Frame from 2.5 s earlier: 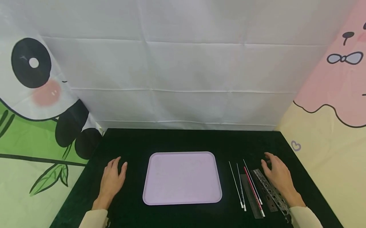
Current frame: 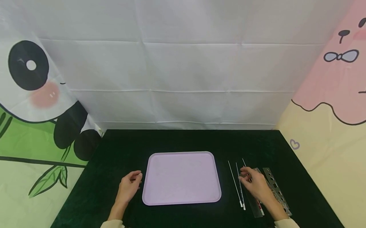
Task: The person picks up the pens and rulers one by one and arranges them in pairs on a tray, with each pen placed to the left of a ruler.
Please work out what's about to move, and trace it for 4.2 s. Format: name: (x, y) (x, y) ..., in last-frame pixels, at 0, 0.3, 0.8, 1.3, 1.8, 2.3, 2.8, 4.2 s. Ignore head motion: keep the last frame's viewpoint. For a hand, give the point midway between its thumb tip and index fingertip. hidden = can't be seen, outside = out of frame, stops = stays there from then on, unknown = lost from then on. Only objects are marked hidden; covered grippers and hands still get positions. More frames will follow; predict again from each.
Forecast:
black pen with white end: (234, 183) (234, 183) (234, 183) (233, 183) (234, 184) (234, 182) (230, 181) (213, 174)
right hand: (234, 173) (232, 176) (228, 178) (226, 179) (226, 179) (227, 178) (224, 176) (208, 167)

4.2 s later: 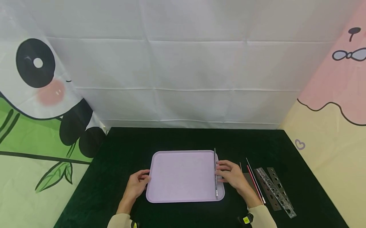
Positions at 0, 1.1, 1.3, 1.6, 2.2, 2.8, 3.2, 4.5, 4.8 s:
black pen with white end: (216, 173) (203, 171) (201, 171) (197, 172) (189, 173) (183, 173) (176, 173) (160, 175) (158, 175)
right hand: (211, 166) (198, 165) (196, 165) (192, 165) (184, 166) (178, 167) (171, 167) (156, 170) (154, 171)

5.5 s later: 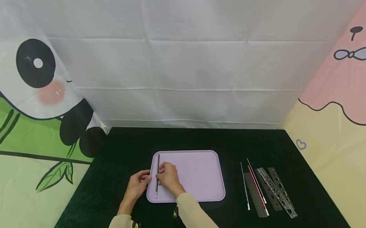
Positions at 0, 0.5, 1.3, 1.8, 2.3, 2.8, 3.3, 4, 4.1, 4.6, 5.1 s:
right hand: (153, 172) (151, 172) (150, 172) (153, 171) (157, 171) (164, 171) (171, 171) (183, 171) (185, 172) (193, 173) (203, 176)

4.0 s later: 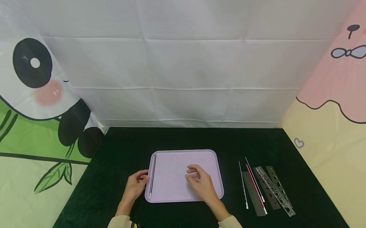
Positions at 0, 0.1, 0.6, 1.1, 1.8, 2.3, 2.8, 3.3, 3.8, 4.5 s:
right hand: (181, 171) (183, 171) (191, 172) (201, 175) (212, 179) (224, 181) (236, 186) (244, 193) (249, 197) (249, 199)

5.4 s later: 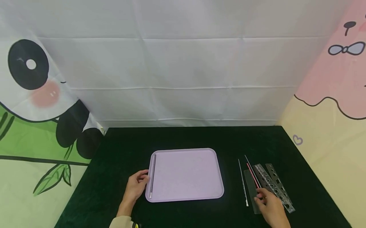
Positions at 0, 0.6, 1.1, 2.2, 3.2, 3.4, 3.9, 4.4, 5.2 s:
clear plastic straight ruler: (252, 191) (251, 189) (247, 185) (230, 177) (213, 174) (210, 173) (204, 170) (199, 169) (189, 168)
right hand: (249, 194) (249, 192) (244, 189) (230, 181) (213, 176) (210, 175) (204, 172) (197, 171) (188, 170)

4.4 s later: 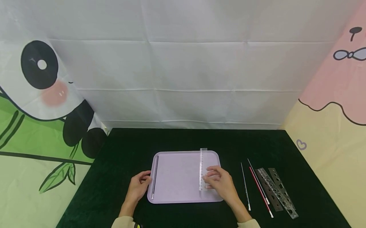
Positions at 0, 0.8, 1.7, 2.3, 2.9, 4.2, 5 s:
clear plastic straight ruler: (203, 170) (193, 169) (184, 169) (177, 171) (172, 173) (165, 175) (165, 175)
right hand: (199, 173) (190, 172) (181, 172) (173, 173) (168, 175) (160, 178) (160, 178)

